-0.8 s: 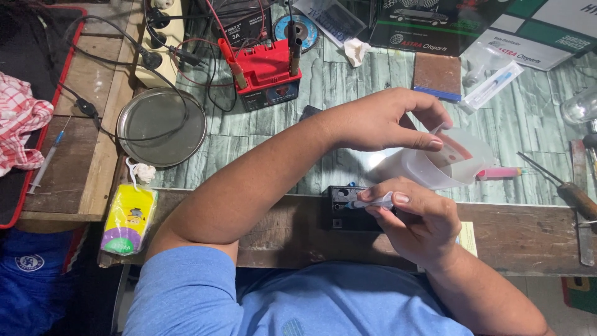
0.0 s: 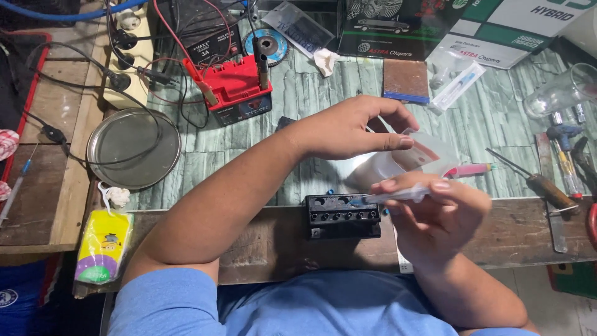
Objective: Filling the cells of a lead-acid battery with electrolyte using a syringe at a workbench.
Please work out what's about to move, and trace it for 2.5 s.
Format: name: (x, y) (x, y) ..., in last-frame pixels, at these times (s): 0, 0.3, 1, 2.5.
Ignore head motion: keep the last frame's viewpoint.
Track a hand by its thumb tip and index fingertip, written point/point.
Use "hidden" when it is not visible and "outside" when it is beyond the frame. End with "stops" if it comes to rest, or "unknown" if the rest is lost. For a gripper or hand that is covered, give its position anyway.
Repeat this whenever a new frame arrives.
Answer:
small clear syringe with blue needle hub: (394, 196) (493, 153) (438, 136) (436, 137)
left hand: (412, 140)/(417, 129) (417, 121)/(433, 119) (439, 147)/(451, 128) (439, 138)/(447, 130)
right hand: (386, 202)/(438, 189) (477, 156)/(556, 143) (418, 149)/(452, 120) (416, 154)/(442, 131)

